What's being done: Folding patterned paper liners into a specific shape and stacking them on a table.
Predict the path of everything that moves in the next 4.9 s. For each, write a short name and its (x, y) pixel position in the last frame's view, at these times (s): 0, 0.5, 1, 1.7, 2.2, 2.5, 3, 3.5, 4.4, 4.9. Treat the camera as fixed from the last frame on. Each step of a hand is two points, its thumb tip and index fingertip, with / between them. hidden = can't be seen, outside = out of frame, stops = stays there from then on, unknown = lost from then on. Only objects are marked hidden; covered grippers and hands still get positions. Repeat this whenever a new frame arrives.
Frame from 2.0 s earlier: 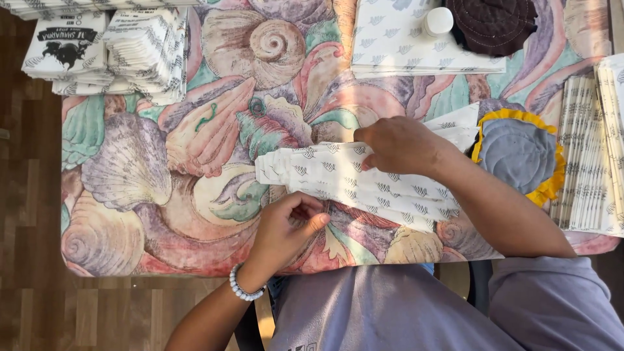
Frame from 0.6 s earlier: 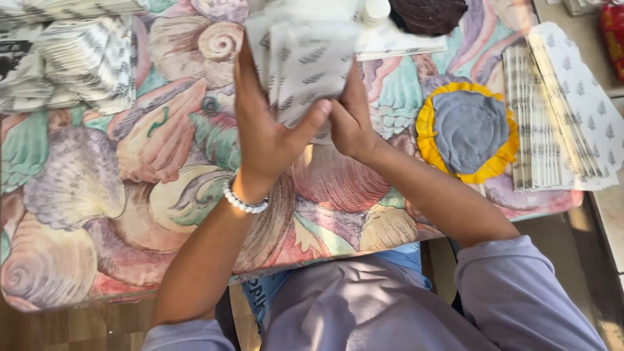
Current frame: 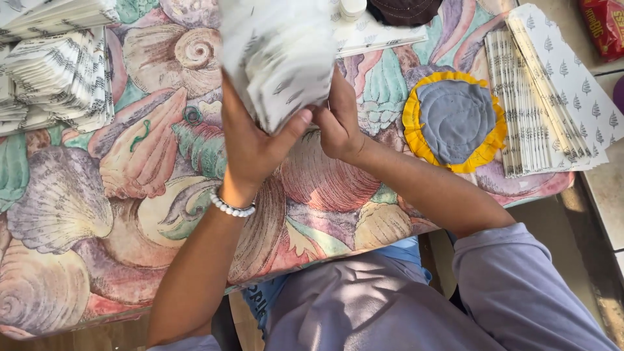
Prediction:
stack of folded leaf-print paper liners: (283, 60) (285, 58) (273, 54) (281, 64) (280, 63) (280, 69) (312, 119) (315, 121) (306, 120) (321, 114)
left hand: (308, 109)/(230, 37) (297, 102)/(250, 56) (285, 104)/(240, 58) (280, 108)/(242, 72) (282, 94)/(256, 87) (284, 97)/(256, 85) (298, 198)/(269, 191) (288, 163)/(272, 113) (275, 164)/(259, 127) (273, 150)/(282, 126)
right hand: (315, 103)/(303, 71) (355, 64)/(359, 76) (387, 36)/outside (300, 100)/(286, 71) (299, 91)/(283, 60) (300, 92)/(298, 93) (333, 94)/(319, 92) (355, 161)/(316, 79) (306, 154)/(293, 122) (301, 152)/(294, 142)

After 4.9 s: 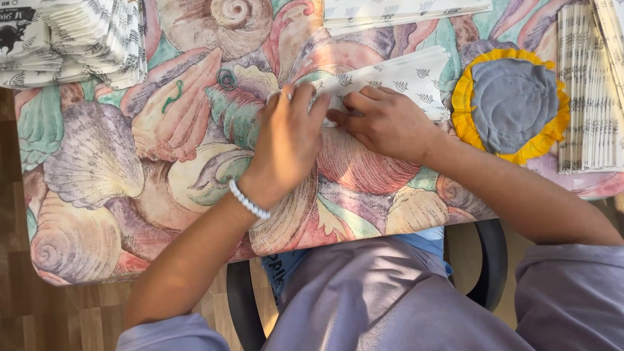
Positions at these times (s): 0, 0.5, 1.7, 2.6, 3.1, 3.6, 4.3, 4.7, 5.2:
stack of folded leaf-print paper liners: (366, 86) (359, 94) (360, 92) (364, 91) (354, 96) outside (357, 8) (350, 14) (310, 25)
left hand: (309, 122)/(322, 97) (314, 141)/(335, 118) (313, 146)/(348, 114) (321, 134)/(332, 69) (329, 140)/(314, 83) (382, 53)/outside (385, 45)/(355, 46) (373, 46)/(353, 31) (347, 45)/(337, 55)
right hand: (339, 126)/(332, 116) (398, 117)/(388, 114) (436, 124)/(392, 118) (338, 106)/(337, 74) (335, 99)/(342, 79) (384, 19)/(389, 7) (370, 61)/(364, 24) (368, 58)/(357, 34) (368, 67)/(357, 51)

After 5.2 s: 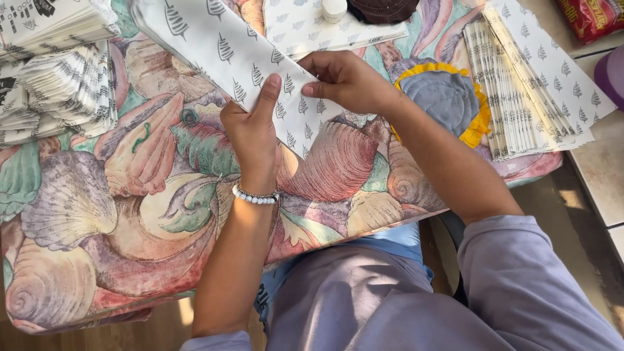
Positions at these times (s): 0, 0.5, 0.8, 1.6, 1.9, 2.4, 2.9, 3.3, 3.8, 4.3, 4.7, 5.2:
stack of folded leaf-print paper liners: (244, 63) (213, 95) (210, 113) (185, 115) (208, 82) (290, 64) (282, 65) (319, 101) (326, 90) (317, 95) (310, 97) (305, 99)
left hand: (274, 76)/(271, 84) (280, 98)/(245, 63) (271, 98)/(245, 65) (249, 111)/(251, 89) (236, 89)/(210, 61) (288, 89)/(245, 50) (285, 81)/(249, 53) (289, 162)/(258, 130) (291, 134)/(293, 79) (274, 133)/(298, 72) (275, 132)/(299, 68) (284, 134)/(275, 75)
right hand: (301, 91)/(290, 80) (314, 115)/(312, 81) (314, 115)/(312, 88) (326, 99)/(312, 58) (311, 106)/(292, 60) (299, 99)/(287, 76) (300, 95)/(293, 69) (340, 80)/(316, 78) (331, 98)/(302, 65) (342, 118)/(305, 60) (322, 125)/(297, 64) (321, 122)/(294, 79)

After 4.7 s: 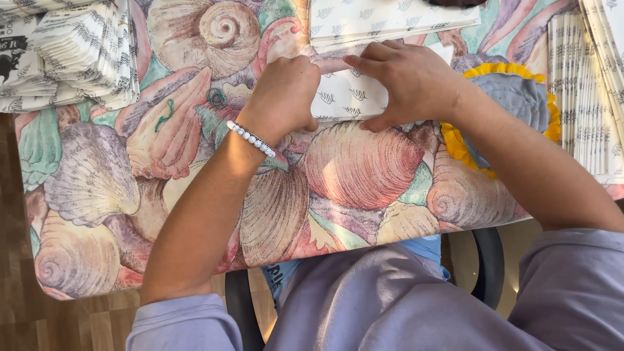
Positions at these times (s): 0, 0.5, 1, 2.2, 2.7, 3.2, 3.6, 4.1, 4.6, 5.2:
stack of folded leaf-print paper liners: (356, 95) (350, 95) (355, 88) (385, 89) (387, 88) (392, 87) (367, 88) (366, 94) (354, 103) (354, 103)
round grey cloth pad with yellow frill: (507, 112) (507, 112) (507, 112) (497, 119) (503, 114) (524, 287) (385, 77) (387, 87) stops
single leaf-print paper liner: hidden hidden hidden hidden hidden hidden hidden hidden (623, 49) (398, 181)
left hand: (311, 128)/(348, 59) (320, 131)/(320, 65) (346, 143)/(341, 103) (339, 124)/(334, 76) (338, 125)/(341, 67) (346, 127)/(335, 72) (345, 127)/(329, 73) (340, 132)/(343, 47) (381, 159)/(368, 79) (342, 198)/(348, 190)
right hand: (365, 129)/(346, 54) (364, 124)/(339, 69) (365, 118)/(350, 92) (467, 126)/(486, 101) (457, 132)/(474, 119) (493, 250)/(488, 248) (344, 111)/(353, 74) (599, 48)/outside outside (386, 200)/(387, 195)

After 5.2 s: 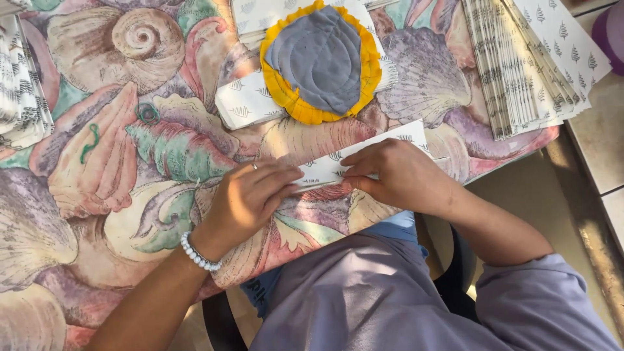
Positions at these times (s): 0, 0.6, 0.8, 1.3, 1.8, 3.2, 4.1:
single leaf-print paper liner: (351, 161) (343, 162) (348, 160) (347, 176) (320, 196) (343, 167) (324, 167)
single leaf-print paper liner: hidden hidden hidden hidden (441, 146) hidden (328, 163)
left hand: (297, 190)/(302, 179) (262, 157)/(268, 150) (272, 168)/(274, 150) (270, 183)/(264, 167) (260, 217)/(263, 201) (268, 218)/(264, 202) (279, 217)/(285, 184)
right hand: (343, 182)/(344, 178) (396, 130)/(447, 51) (393, 121)/(413, 78) (398, 142)/(405, 103) (435, 130)/(431, 121) unknown

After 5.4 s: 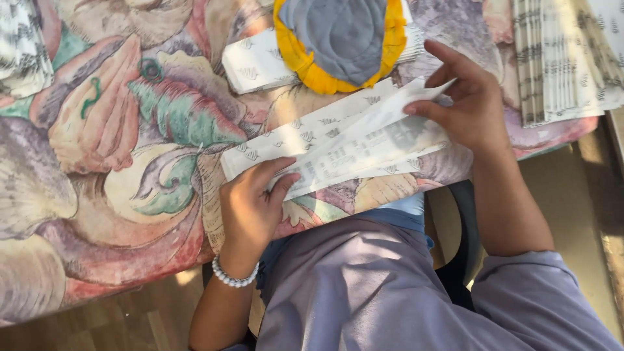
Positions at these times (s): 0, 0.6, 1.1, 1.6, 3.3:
single leaf-print paper liner: (366, 144) (376, 157) (339, 157) (348, 114) (348, 114)
single leaf-print paper liner: hidden hidden (436, 79) (369, 152) (318, 150)
left hand: (290, 174)/(291, 165) (271, 166)/(273, 161) (288, 185)/(284, 166) (305, 195)/(277, 135) (307, 199)/(289, 163)
right hand: (407, 114)/(433, 42) (467, 101)/(484, 74) (538, 75)/(549, 55) (467, 107)/(449, 89) (553, 69)/(540, 74)

